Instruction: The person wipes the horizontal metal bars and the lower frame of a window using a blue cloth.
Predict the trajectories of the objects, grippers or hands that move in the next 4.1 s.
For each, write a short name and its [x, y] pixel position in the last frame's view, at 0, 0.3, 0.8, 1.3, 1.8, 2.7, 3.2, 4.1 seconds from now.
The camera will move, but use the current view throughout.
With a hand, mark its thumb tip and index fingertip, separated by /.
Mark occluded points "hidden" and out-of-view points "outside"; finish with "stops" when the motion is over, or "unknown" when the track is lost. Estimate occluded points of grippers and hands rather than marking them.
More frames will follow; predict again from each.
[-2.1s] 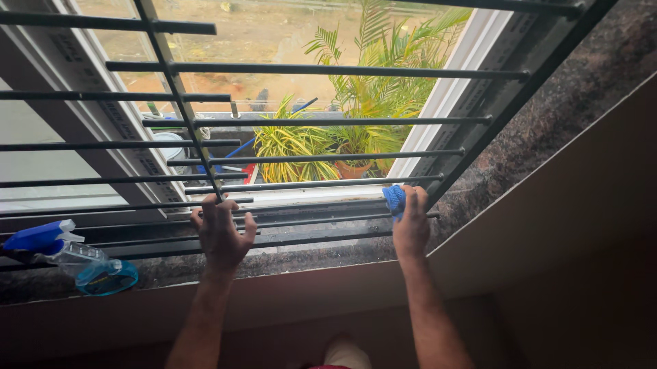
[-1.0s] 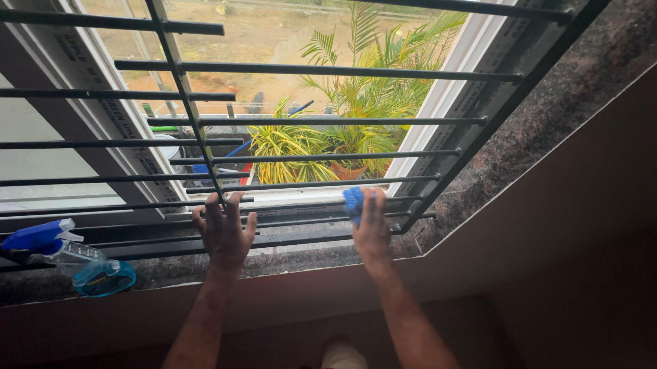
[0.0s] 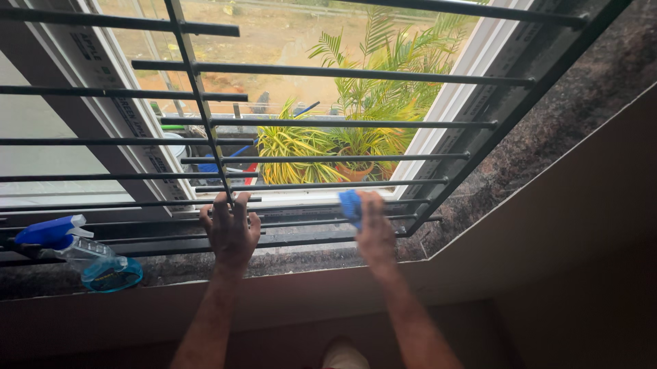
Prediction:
blue cloth: [351, 206] [394, 205] [332, 212] [407, 212] [365, 218] [385, 215] [337, 221] [306, 225]
right hand: [359, 222]/[360, 191] [391, 216]/[405, 191] [342, 223]/[344, 195] [401, 234]/[416, 211] [363, 227]/[373, 206] [387, 227]/[395, 209] [341, 245]/[345, 213] [310, 235]/[316, 214]

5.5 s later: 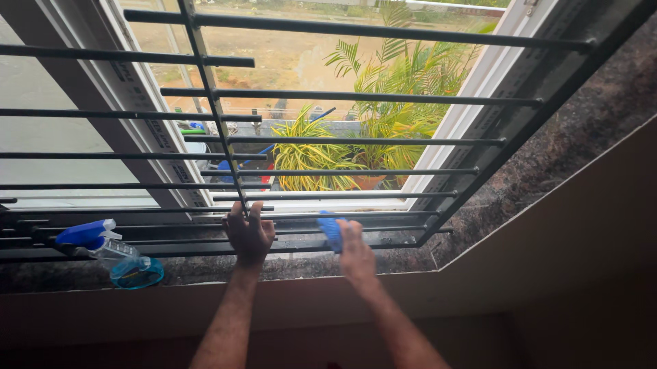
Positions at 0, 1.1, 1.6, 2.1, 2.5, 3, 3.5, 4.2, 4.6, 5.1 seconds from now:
blue cloth: [331, 231] [375, 230] [395, 243] [314, 262] [329, 271] [326, 292] [357, 253] [337, 259] [328, 256] [335, 238]
left hand: [260, 219]/[258, 203] [258, 220]/[258, 201] [300, 274]/[300, 249] [319, 286]/[310, 258] [320, 271]/[319, 251] [343, 284]/[343, 265] [333, 259]/[336, 250] [288, 241]/[294, 242] [305, 250]/[309, 239] [303, 247]/[305, 238]
right hand: [344, 242]/[339, 221] [381, 252]/[382, 228] [389, 267]/[405, 247] [326, 284]/[324, 273] [328, 297]/[328, 272] [346, 266]/[346, 255] [371, 248]/[369, 249] [401, 238]/[405, 234] [373, 266]/[371, 234] [393, 245]/[389, 233]

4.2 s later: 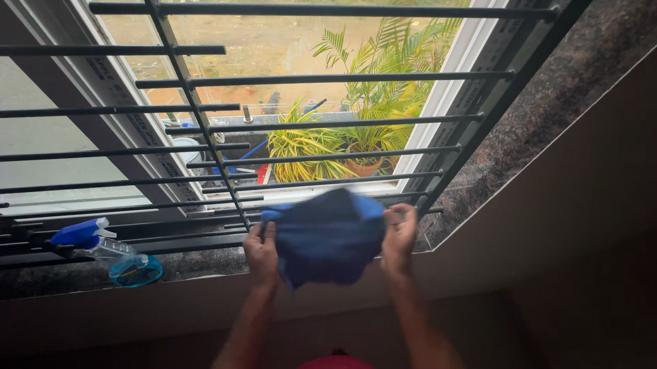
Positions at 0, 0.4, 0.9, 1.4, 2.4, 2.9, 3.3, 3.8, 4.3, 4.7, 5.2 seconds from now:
blue cloth: [326, 238] [316, 234] [323, 218] [319, 222] [323, 242] [334, 265] [326, 229] [331, 228] [338, 225] [346, 221] [349, 230]
left hand: [277, 224]/[284, 226] [292, 229]/[296, 219] [292, 229]/[294, 221] [272, 222]/[277, 215] [291, 238]/[295, 218] [297, 242]/[300, 231] [266, 226]/[265, 232] [257, 206]/[250, 203] [263, 204]/[273, 207] [283, 207]/[281, 205] [270, 198]/[278, 209]
right hand: [386, 212]/[391, 208] [360, 240]/[356, 210] [380, 220]/[376, 210] [370, 227]/[368, 214] [366, 237]/[358, 231] [359, 241]/[353, 225] [380, 235]/[375, 231] [394, 212]/[392, 209] [400, 208]/[395, 204] [425, 213]/[411, 196] [418, 217]/[414, 206]

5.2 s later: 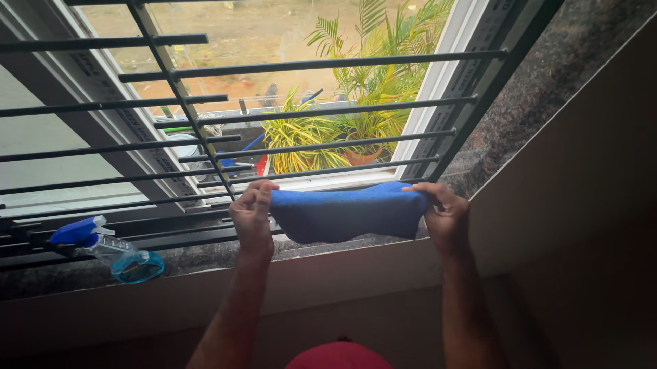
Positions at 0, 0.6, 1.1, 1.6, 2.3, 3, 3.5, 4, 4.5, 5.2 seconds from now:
blue cloth: [348, 213] [354, 215] [348, 213] [332, 261] [344, 240] [341, 230] [339, 226] [339, 209] [343, 235] [320, 245]
left hand: [267, 185]/[276, 196] [293, 202]/[296, 191] [294, 206]/[296, 196] [334, 245]/[349, 234] [318, 223]/[315, 207] [327, 225]/[321, 203] [324, 225]/[316, 195] [347, 238]/[335, 208] [307, 211]/[317, 215] [297, 208]/[324, 202]
right hand: [418, 197]/[414, 186] [420, 194]/[418, 185] [416, 203]/[412, 194] [346, 271]/[344, 230] [355, 225]/[346, 217] [367, 216]/[363, 198] [355, 221]/[376, 197] [353, 223]/[354, 198] [392, 205]/[386, 191] [342, 222]/[351, 199]

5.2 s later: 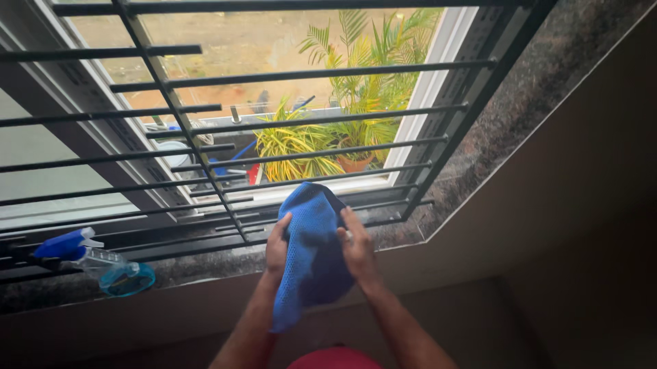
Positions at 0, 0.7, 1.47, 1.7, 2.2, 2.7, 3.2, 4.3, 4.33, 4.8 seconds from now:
blue cloth: [311, 248] [299, 216] [375, 238] [366, 244] [302, 233] [309, 222] [316, 225] [315, 248] [315, 249] [318, 228]
left hand: [288, 211]/[315, 205] [277, 215]/[303, 210] [322, 219]/[306, 189] [365, 260]/[362, 217] [288, 246]/[310, 204] [281, 279]/[273, 233] [299, 214]/[308, 202] [279, 234]/[274, 220] [278, 235]/[271, 219] [279, 230]/[281, 207]
right hand: [333, 224]/[342, 202] [344, 224]/[343, 214] [375, 216]/[350, 206] [355, 225]/[329, 216] [293, 258]/[305, 212] [284, 274]/[281, 226] [339, 237]/[332, 223] [358, 239]/[345, 231] [360, 239]/[345, 234] [369, 221]/[358, 215]

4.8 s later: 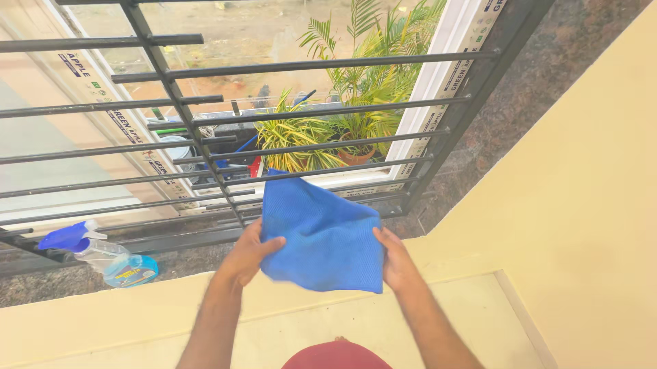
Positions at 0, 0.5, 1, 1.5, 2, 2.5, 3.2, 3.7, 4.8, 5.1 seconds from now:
blue cloth: [322, 238] [331, 199] [318, 208] [318, 205] [300, 214] [322, 239] [323, 230] [321, 222] [331, 234] [318, 218]
left hand: [284, 241]/[285, 218] [249, 209]/[251, 194] [249, 182]/[250, 174] [237, 195]/[256, 192] [287, 172]/[305, 177] [289, 219]/[290, 212] [305, 221]/[311, 208] [293, 195]/[287, 175] [316, 230]/[313, 212] [284, 206]/[277, 187]
right hand: [374, 230]/[362, 223] [404, 212]/[403, 194] [388, 184]/[388, 176] [397, 180]/[393, 176] [316, 230]/[308, 198] [335, 241]/[329, 218] [354, 209]/[347, 203] [341, 216]/[339, 194] [333, 248]/[337, 220] [330, 235]/[319, 204]

